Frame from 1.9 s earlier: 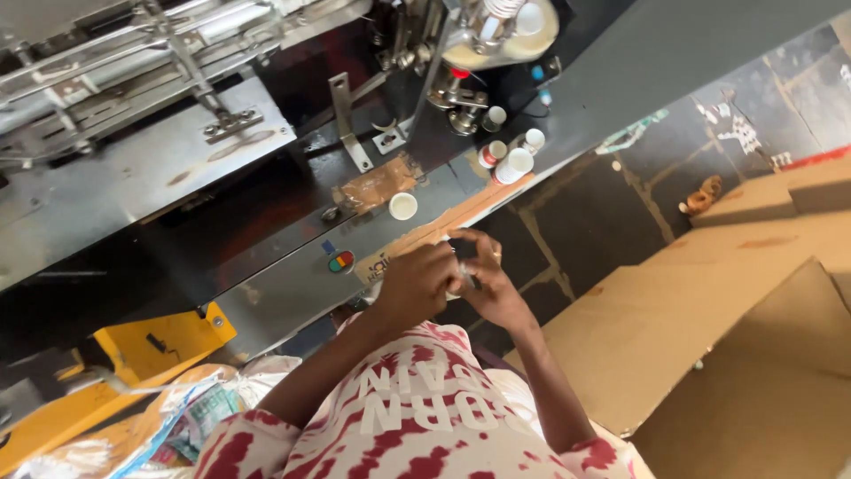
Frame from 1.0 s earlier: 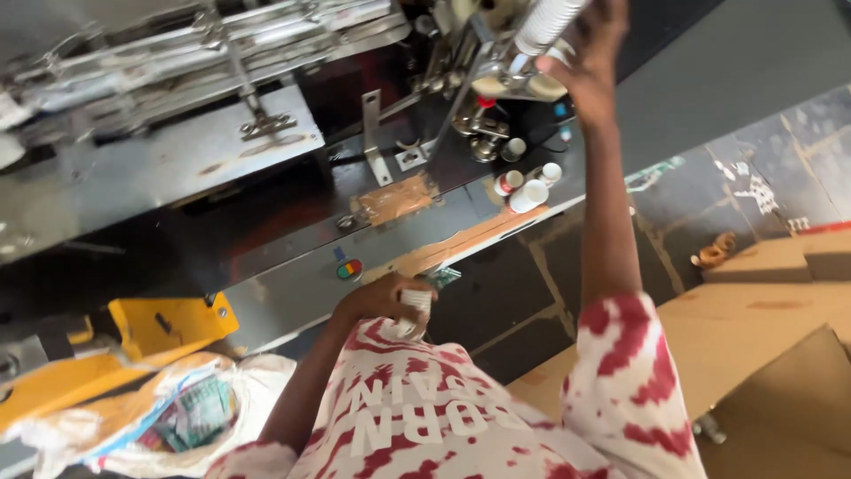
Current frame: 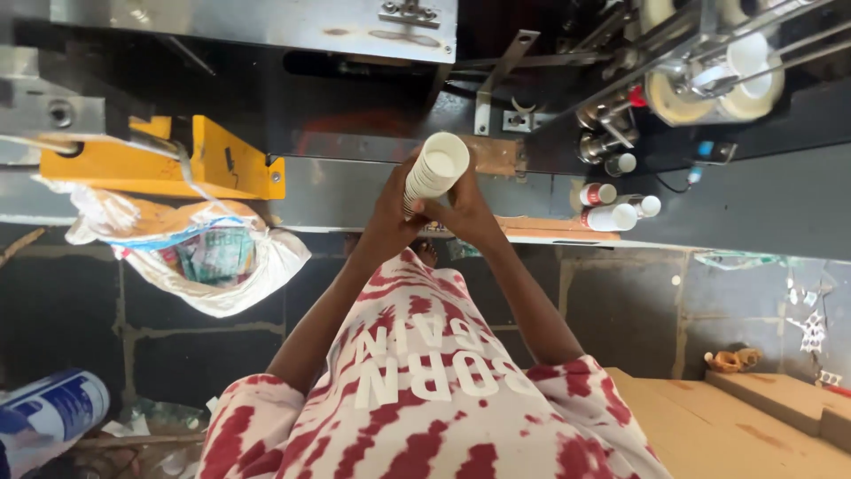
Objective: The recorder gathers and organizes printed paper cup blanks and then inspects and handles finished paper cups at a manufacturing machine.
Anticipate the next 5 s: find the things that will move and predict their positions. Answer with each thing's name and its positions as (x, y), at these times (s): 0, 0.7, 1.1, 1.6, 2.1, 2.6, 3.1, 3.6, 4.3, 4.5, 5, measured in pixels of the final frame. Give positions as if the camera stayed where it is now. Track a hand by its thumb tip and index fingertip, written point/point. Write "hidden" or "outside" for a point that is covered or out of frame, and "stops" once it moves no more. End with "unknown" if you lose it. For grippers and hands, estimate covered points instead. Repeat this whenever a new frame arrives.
long stack of white paper cups: (435, 169) (325, 173) (316, 176) (316, 176) (316, 176) hidden hidden hidden hidden hidden hidden
left hand: (437, 211)/(421, 155) (299, 194)/(294, 155) (332, 283)/(345, 280) (236, 368)/(241, 363) outside outside outside outside outside outside outside
right hand: (409, 204)/(432, 149) (380, 185)/(379, 179) (429, 265)/(431, 262) (280, 345)/(272, 346) (68, 270)/(65, 277) outside outside outside outside outside outside

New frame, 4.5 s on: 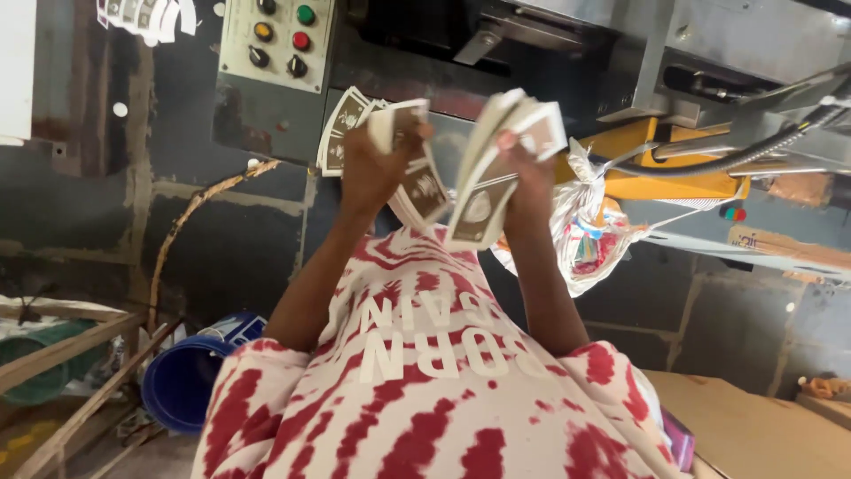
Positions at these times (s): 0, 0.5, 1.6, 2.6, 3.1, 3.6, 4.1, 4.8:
stack of brown printed cup blanks: (472, 162) (378, 106) (283, 65) (482, 101) (390, 46) stops
second stack of brown printed cup blanks: (346, 130) (346, 130) (346, 130) (346, 130) (359, 107) (365, 121) (355, 102) (352, 94)
left hand: (420, 127)/(416, 125) (394, 163)/(380, 105) (353, 155)/(344, 93) (430, 116)/(422, 87) (352, 143)/(339, 118) (365, 163)/(343, 126) (374, 152)/(375, 120) (376, 142)/(375, 119)
right hand: (498, 139)/(514, 110) (418, 146)/(469, 83) (386, 156)/(403, 112) (492, 201)/(499, 204) (387, 159)/(412, 137) (390, 175)/(390, 176) (397, 148)/(408, 114) (398, 162)/(437, 98)

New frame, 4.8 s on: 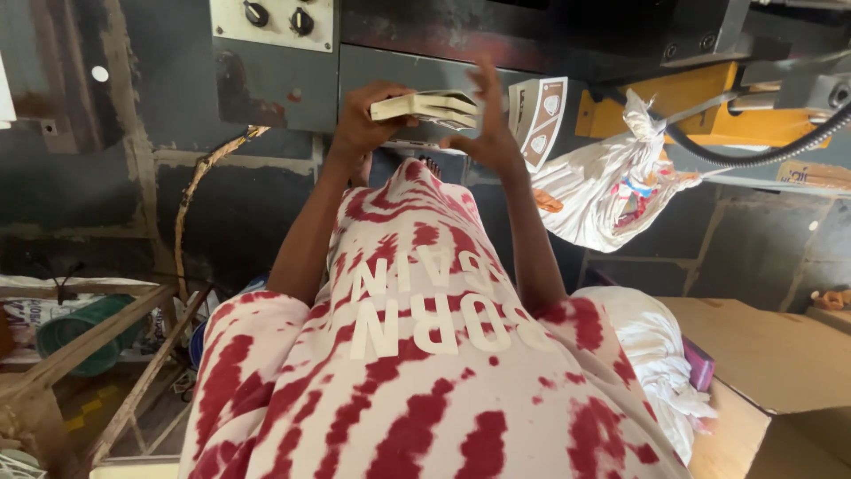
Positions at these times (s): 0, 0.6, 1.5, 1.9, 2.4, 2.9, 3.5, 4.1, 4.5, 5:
second stack of brown printed cup blanks: (425, 109) (416, 112) (440, 115) (442, 115) (437, 120) (431, 102) (410, 101) (405, 99) (405, 90) (401, 96)
left hand: (414, 119)/(412, 93) (415, 127)/(410, 98) (424, 109)/(421, 94) (428, 110)/(433, 100) (412, 87)/(417, 91) (385, 108)/(430, 99) (398, 131)/(404, 82) (400, 135)/(391, 80) (394, 123)/(371, 70) (377, 127)/(373, 82)
right hand: (440, 142)/(481, 61) (484, 134)/(535, 77) (499, 93)/(498, 104) (469, 97)/(483, 88) (485, 112)/(482, 83) (461, 105)/(478, 59) (412, 150)/(444, 67) (431, 129)/(439, 70) (426, 122)/(451, 70) (409, 131)/(450, 64)

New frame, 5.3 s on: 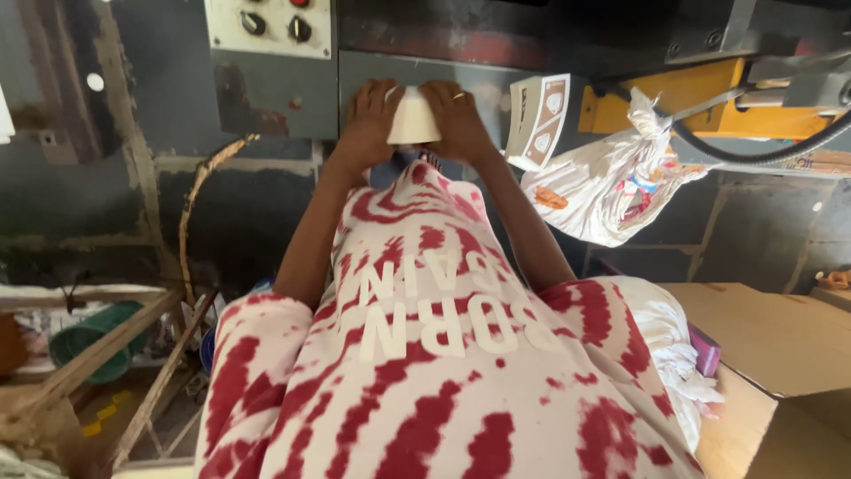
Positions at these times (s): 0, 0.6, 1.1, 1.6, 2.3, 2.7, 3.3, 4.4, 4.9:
stack of brown printed cup blanks: (539, 120) (539, 120) (539, 120) (539, 120) (547, 127) (513, 146) (454, 104) stops
second stack of brown printed cup blanks: (414, 116) (422, 119) (426, 113) (480, 123) (567, 124) (523, 149) (457, 105) stops
left hand: (391, 138)/(396, 83) (398, 136)/(391, 87) (389, 133)/(393, 82) (454, 107)/(454, 70) (585, 88)/(567, 100) (543, 125)/(526, 113) (431, 142)/(459, 54) (430, 148)/(447, 69) (425, 140)/(440, 65)
right hand: (417, 144)/(423, 86) (433, 138)/(455, 88) (444, 140)/(469, 95) (487, 171)/(513, 135) (568, 149)/(548, 144) (499, 179)/(505, 152) (464, 147)/(476, 61) (477, 156)/(495, 81) (470, 155)/(500, 87)

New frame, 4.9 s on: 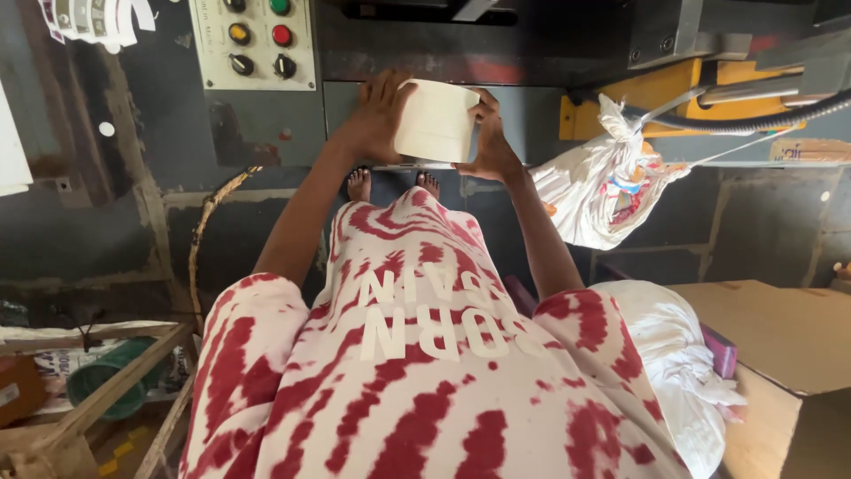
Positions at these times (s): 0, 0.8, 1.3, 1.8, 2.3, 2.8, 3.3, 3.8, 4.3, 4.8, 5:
stack of brown printed cup blanks: (436, 121) (407, 132) (340, 346) (354, 441) outside outside outside outside hidden hidden hidden
second stack of brown printed cup blanks: (436, 121) (405, 138) (333, 371) (351, 465) outside outside outside outside hidden hidden hidden
left hand: (404, 160)/(411, 88) (402, 176)/(392, 110) (319, 382)/(319, 311) (370, 475)/(363, 458) outside outside outside outside outside (509, 472)/(513, 471) (536, 407)/(543, 400)
right hand: (449, 170)/(469, 104) (422, 175)/(396, 101) (348, 351)/(343, 392) outside outside outside outside outside outside outside outside

